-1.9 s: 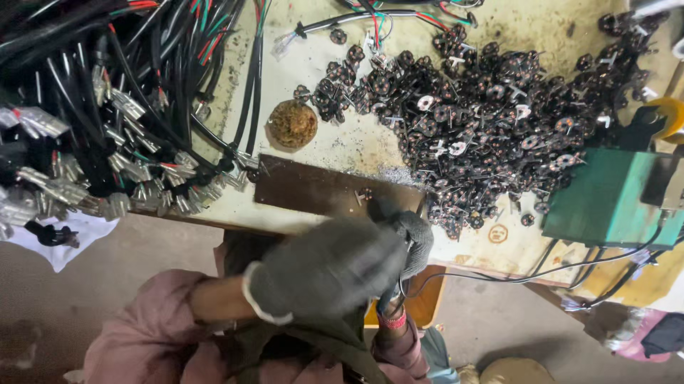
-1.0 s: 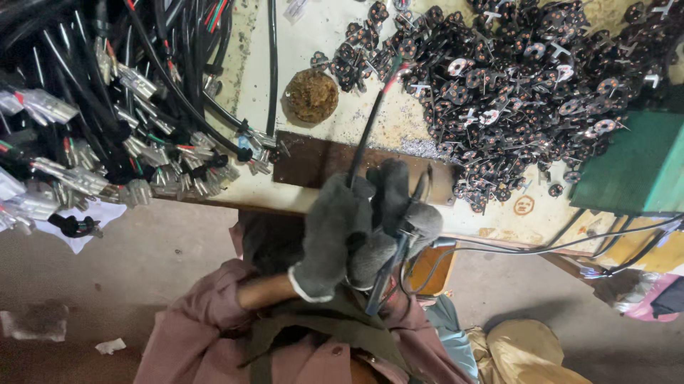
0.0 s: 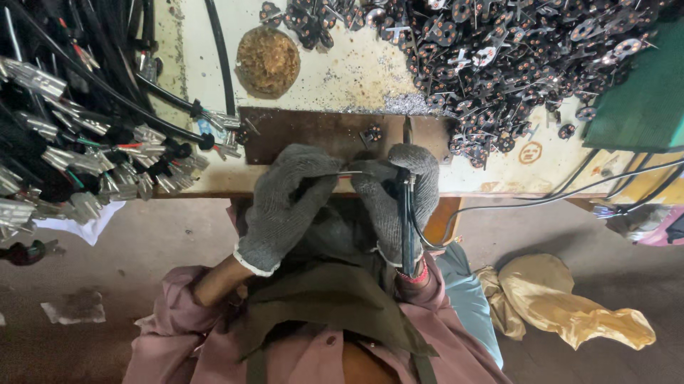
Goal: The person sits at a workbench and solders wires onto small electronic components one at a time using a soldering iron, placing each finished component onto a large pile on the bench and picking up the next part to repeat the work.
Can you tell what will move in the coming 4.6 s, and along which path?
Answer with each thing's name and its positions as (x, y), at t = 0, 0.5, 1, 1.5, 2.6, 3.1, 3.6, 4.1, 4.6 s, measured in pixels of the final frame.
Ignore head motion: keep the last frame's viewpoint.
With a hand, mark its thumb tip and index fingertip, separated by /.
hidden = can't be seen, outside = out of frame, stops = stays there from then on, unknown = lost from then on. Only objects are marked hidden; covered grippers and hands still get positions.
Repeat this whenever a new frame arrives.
soldering iron: (407, 192) (404, 190) (384, 210) (405, 194) (399, 179) (459, 207) (425, 233) (381, 185) (385, 213)
black cable with red and green wires: (323, 176) (324, 180) (326, 174) (325, 186) (282, 144) (229, 198) stops
small round black switch component: (372, 135) (372, 135) (372, 135) (372, 135) (362, 139) (341, 139) stops
left hand: (331, 182)/(330, 169) (330, 182)/(331, 173) (326, 179)/(326, 170) (338, 186)/(336, 179) (292, 140)/(281, 136) (332, 156)/(328, 147) stops
right hand: (358, 182)/(396, 158) (357, 178)/(391, 153) (349, 196)/(365, 178) (358, 187)/(391, 159) (362, 153)/(386, 144) (426, 198)/(449, 164) (420, 205)/(427, 202) (351, 165)/(373, 155) (368, 194)/(372, 191)

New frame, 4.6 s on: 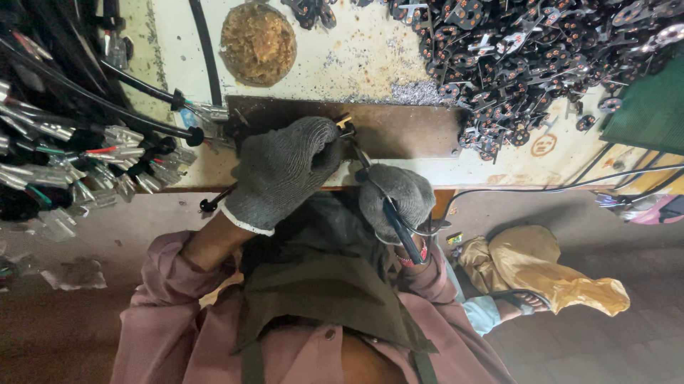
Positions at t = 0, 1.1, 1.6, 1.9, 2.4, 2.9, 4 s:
soldering iron: (387, 203) (385, 198) (382, 198) (385, 194) (384, 194) (384, 197) (418, 183)
left hand: (337, 145)/(330, 133) (341, 143)/(338, 134) (343, 154)/(339, 133) (346, 145)/(339, 130) (348, 147)/(337, 136) (348, 153)/(338, 133) (340, 153)/(332, 151)
right hand: (369, 182)/(374, 179) (370, 177)/(374, 171) (366, 178)/(370, 175) (364, 172)/(371, 163) (364, 173)/(376, 165) (365, 179)/(373, 172) (402, 164)/(393, 168)

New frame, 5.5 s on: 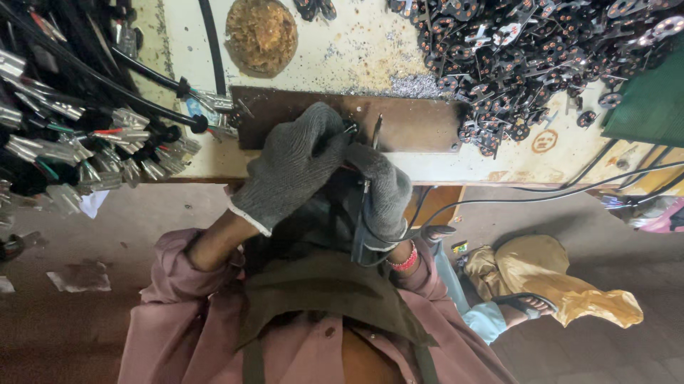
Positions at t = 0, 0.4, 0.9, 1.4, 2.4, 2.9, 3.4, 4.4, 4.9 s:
soldering iron: (366, 190) (405, 196) (416, 179) (424, 183) (388, 176) (389, 173) (400, 167) (385, 200) (390, 197)
black cable with red and green wires: (340, 137) (343, 163) (347, 157) (216, 47) (228, 190) (229, 192) stops
left hand: (346, 136)/(335, 127) (340, 166)/(347, 145) (345, 162)/(346, 150) (213, 64)/(209, 63) (340, 160)/(341, 144) (345, 139)/(337, 130) (344, 136)/(340, 123) (340, 157)/(343, 132) (344, 150)/(341, 130)
right hand: (350, 176)/(360, 159) (359, 174)/(391, 156) (365, 164)/(409, 142) (388, 144)/(416, 143) (356, 157)/(370, 137) (356, 146)/(367, 127) (360, 153)/(376, 136) (365, 178)/(374, 173) (366, 180)/(374, 175)

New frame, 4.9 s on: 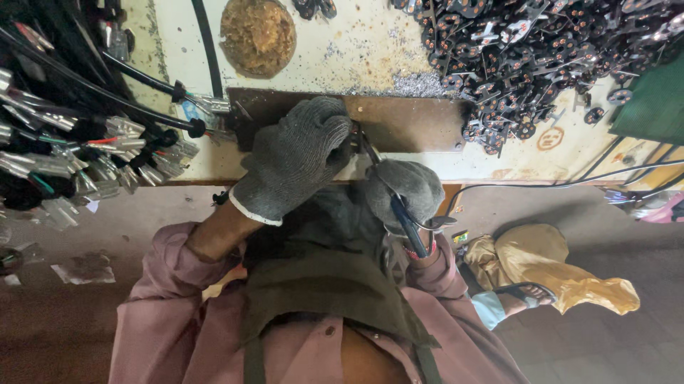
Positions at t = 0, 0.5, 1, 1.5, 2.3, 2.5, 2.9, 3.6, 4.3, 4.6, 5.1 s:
soldering iron: (392, 196) (392, 195) (392, 198) (424, 184) (455, 124) (435, 175) (409, 159) (413, 193) (421, 167) (419, 169) (433, 196)
black cable with red and green wires: (224, 196) (225, 196) (226, 197) (225, 198) (208, 205) (208, 206) (207, 206) (234, 188) (354, 145) (332, 149) hidden
small round black switch component: (354, 128) (354, 128) (355, 129) (354, 128) (328, 122) (329, 121) (330, 122) (356, 130) (370, 137) (379, 137) hidden
left hand: (345, 148)/(342, 128) (347, 147)/(344, 132) (348, 150)/(344, 135) (346, 143)/(344, 127) (318, 129)/(314, 124) (320, 127)/(317, 120) (320, 128)/(316, 122) (348, 137)/(344, 126) (342, 162)/(337, 148) (332, 163)/(321, 136) (470, 152)/(480, 123)
right hand: (367, 179)/(377, 174) (371, 177)/(378, 173) (372, 178)/(377, 173) (404, 177)/(408, 165) (421, 84)/(450, 76) (405, 132)/(430, 118) (389, 134)/(401, 118) (395, 160)/(390, 164) (413, 130)/(414, 123) (403, 141)/(405, 129) (433, 133)/(425, 141)

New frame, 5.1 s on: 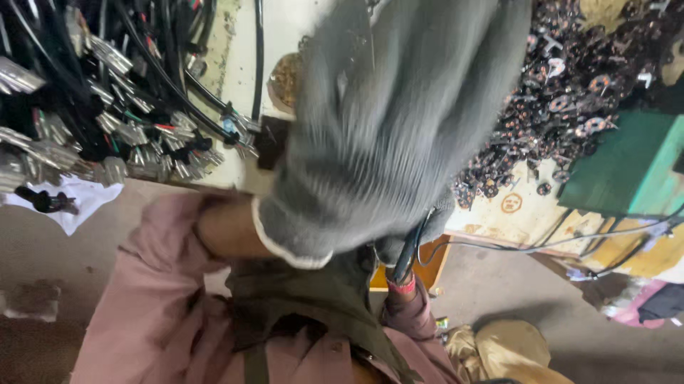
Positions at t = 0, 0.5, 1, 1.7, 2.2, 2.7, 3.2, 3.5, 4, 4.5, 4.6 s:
soldering iron: (415, 240) (417, 218) (417, 216) (419, 216) (427, 237) (386, 226) (413, 259) (463, 234) (391, 227) (383, 231) (400, 226)
black cable with red and green wires: (260, 59) (260, 59) (297, 62) (187, 82) (348, 212) (285, 90) (242, 109) (349, 212) (328, 187) (331, 188) (334, 198)
left hand: (440, 167)/(447, 147) (246, 82)/(229, 56) (244, 44)/(242, 26) (193, 118)/(164, 85) (313, 220)/(325, 208) (290, 127)/(316, 137) (298, 167)/(311, 160) (335, 223)/(345, 207) (329, 197)/(328, 190) (327, 198)/(330, 192) (330, 206)/(333, 198)
right hand: (417, 186)/(411, 192) (409, 188)/(422, 182) (408, 187)/(417, 182) (413, 186)/(420, 183) (432, 205)/(434, 200) (365, 229)/(384, 201) (356, 218)/(371, 201) (430, 196)/(442, 192) (368, 211)/(383, 199) (348, 215)/(377, 197) (351, 219)/(382, 196)

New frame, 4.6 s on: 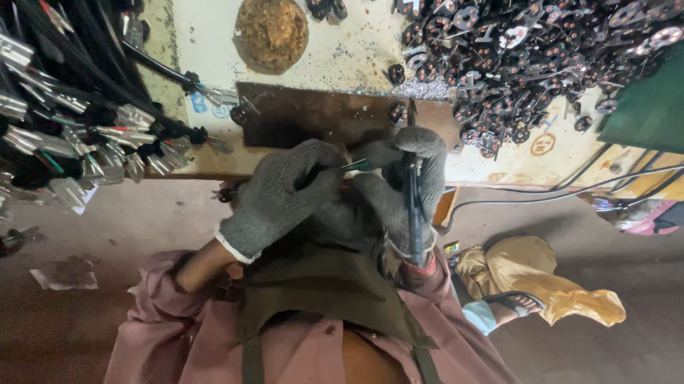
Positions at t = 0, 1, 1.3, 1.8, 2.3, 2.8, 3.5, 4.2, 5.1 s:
soldering iron: (414, 183) (419, 183) (424, 189) (424, 176) (411, 199) (400, 198) (394, 198) stops
black cable with red and green wires: (336, 169) (340, 169) (302, 166) (284, 121) (225, 186) (234, 188) stops
small round black switch component: (398, 112) (398, 112) (398, 112) (384, 124) (353, 127) stops
left hand: (331, 172)/(335, 163) (345, 175)/(349, 168) (322, 143)/(311, 141) (289, 111)/(278, 106) (341, 142)/(338, 129) (349, 143)/(347, 131) (349, 156)/(345, 145) (349, 147)/(348, 134) (346, 155)/(346, 135)
right hand: (357, 181)/(390, 152) (373, 164)/(409, 150) (382, 152)/(417, 151) (394, 141)/(416, 132) (385, 188)/(395, 159) (384, 183)/(390, 169) (374, 182)/(380, 171) (373, 180)/(381, 171) (369, 178)/(377, 166)

